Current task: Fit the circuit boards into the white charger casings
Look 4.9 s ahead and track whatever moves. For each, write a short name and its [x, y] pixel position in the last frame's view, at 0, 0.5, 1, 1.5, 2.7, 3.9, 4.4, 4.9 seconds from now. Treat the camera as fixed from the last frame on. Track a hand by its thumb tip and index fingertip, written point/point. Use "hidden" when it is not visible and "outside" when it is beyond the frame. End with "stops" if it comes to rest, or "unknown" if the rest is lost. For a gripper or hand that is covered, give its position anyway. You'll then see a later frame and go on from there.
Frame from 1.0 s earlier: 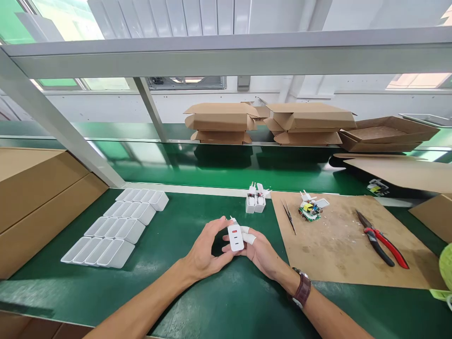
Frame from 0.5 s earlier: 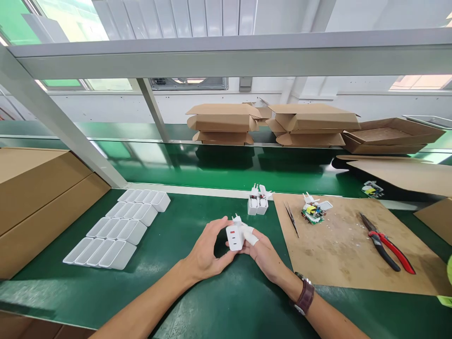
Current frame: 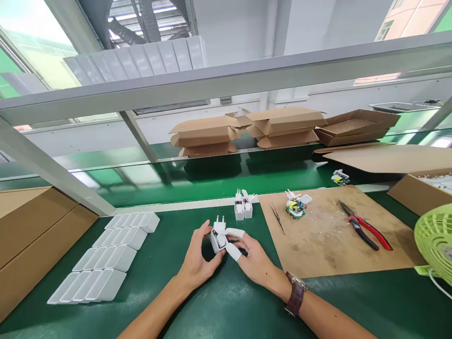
white charger with plug and fitted board: [219, 239] [220, 243] [217, 247] [221, 249] [226, 208] [227, 212] stops
white charger casing: [152, 221] [152, 221] [152, 221] [152, 221] [152, 221] [160, 216] [218, 242] [221, 245]
circuit board with wired plug: [340, 178] [340, 178] [340, 178] [340, 178] [340, 178] [340, 178] [268, 186] [269, 178]
left hand: [218, 247]/[208, 221] [219, 248]/[212, 228] [219, 256]/[212, 234] [222, 259]/[215, 233] [235, 216]/[221, 193] [163, 216]/[163, 224] [210, 250]/[220, 246] [220, 262]/[221, 248]
right hand: [225, 247]/[221, 230] [233, 233]/[229, 227] [227, 245]/[226, 231] [230, 245]/[229, 228] [245, 221]/[244, 203] [252, 218]/[251, 202] [277, 192]/[277, 188] [270, 182]/[273, 172]

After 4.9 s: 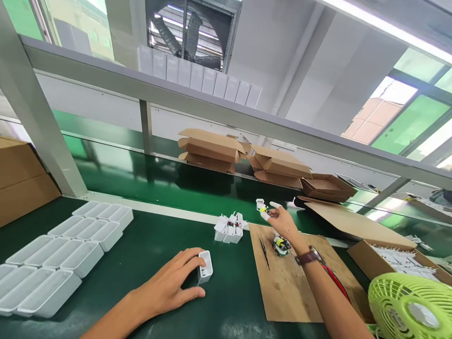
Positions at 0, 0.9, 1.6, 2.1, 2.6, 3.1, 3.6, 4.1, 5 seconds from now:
white charger casing: [205, 266] [200, 260] [196, 264] [199, 267] [199, 261] [198, 251] [195, 265] [196, 267] [205, 262]
circuit board with wired plug: [266, 210] [220, 259] [217, 256] [217, 259] [216, 258] [222, 258] [222, 257] stops
left hand: [198, 287]/[202, 270] [201, 274]/[202, 257] [194, 286]/[198, 242] [204, 293]/[204, 242] [201, 279]/[201, 238] [203, 267]/[200, 233] [197, 283]/[200, 241] [198, 286]/[203, 244] [206, 275]/[210, 236]
right hand: [263, 213]/[266, 205] [223, 276]/[224, 265] [226, 275]/[220, 246] [228, 273]/[222, 247] [227, 270]/[219, 245] [220, 271]/[211, 254] [223, 281]/[215, 266] [226, 280]/[219, 250] [229, 268]/[229, 243]

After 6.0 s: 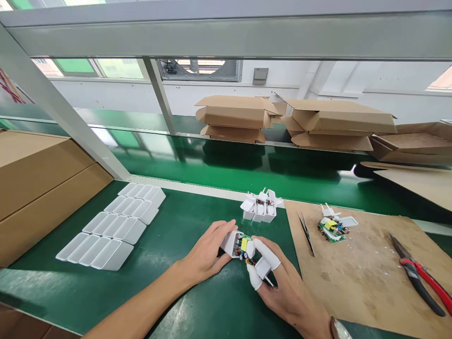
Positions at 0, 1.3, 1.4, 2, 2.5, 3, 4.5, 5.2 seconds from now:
left hand: [232, 250]/[235, 222] [233, 249]/[237, 221] [233, 249]/[237, 222] [236, 254]/[242, 229] [239, 260]/[242, 230] [240, 269]/[232, 216] [229, 246]/[239, 224] [231, 249]/[240, 221]

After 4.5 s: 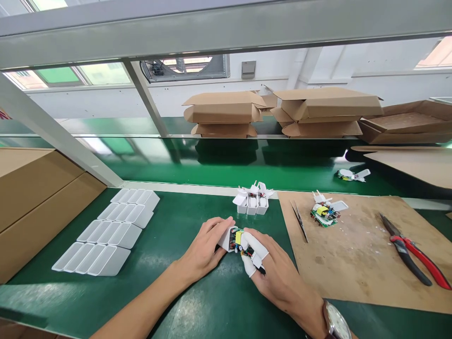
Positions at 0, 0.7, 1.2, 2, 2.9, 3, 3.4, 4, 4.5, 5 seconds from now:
left hand: [225, 241]/[232, 218] [227, 243]/[233, 216] [227, 244]/[232, 218] [229, 248]/[233, 220] [231, 252]/[234, 223] [229, 249]/[236, 224] [232, 254]/[232, 220] stops

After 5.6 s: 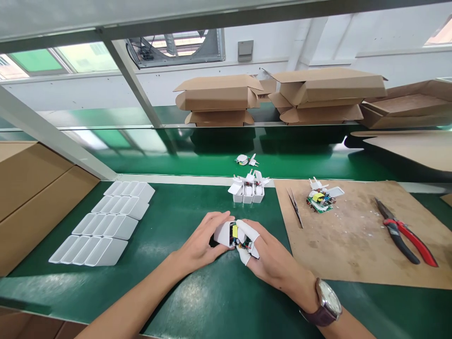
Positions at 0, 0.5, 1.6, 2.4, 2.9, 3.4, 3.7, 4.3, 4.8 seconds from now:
white charger casing: [224, 234] [231, 235] [214, 228] [219, 229] [235, 232] [235, 234] stops
circuit board with wired plug: [236, 234] [235, 233] [214, 225] [219, 226] [227, 229] [235, 231] [234, 232] stops
circuit board with wired plug and white pad: [242, 160] [242, 160] [231, 149] [329, 232] stops
left hand: [231, 241]/[230, 210] [228, 245]/[230, 210] [232, 149]/[227, 141] [244, 183]/[249, 182] [221, 283]/[218, 204] [236, 277]/[214, 206] [225, 239]/[222, 213] [221, 240]/[221, 212] [218, 242]/[219, 215]
right hand: [248, 247]/[235, 223] [230, 258]/[233, 219] [218, 241]/[218, 234] [222, 241]/[218, 235] [241, 239]/[230, 231] [249, 241]/[233, 239] [242, 241]/[234, 226] [241, 241]/[236, 225] [244, 244]/[236, 232]

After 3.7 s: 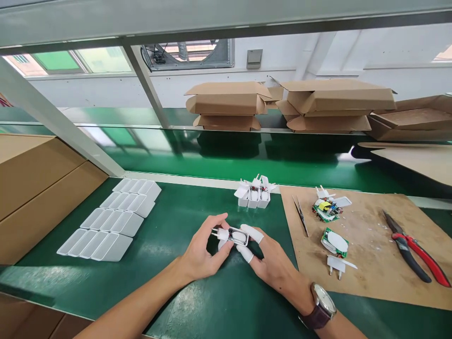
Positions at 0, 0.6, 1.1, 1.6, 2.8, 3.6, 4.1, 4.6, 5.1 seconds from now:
left hand: [229, 242]/[228, 216] [225, 243]/[227, 215] [222, 245]/[226, 218] [232, 245]/[220, 205] [241, 259]/[215, 201] [241, 254]/[214, 201] [244, 261]/[218, 203] [225, 229]/[224, 206] [222, 231]/[227, 213]
right hand: [245, 245]/[238, 230] [245, 245]/[240, 229] [247, 248]/[240, 236] [252, 248]/[240, 247] [249, 241]/[237, 242] [243, 240]/[233, 232] [248, 241]/[236, 238] [246, 241]/[233, 232] [247, 243]/[237, 231]

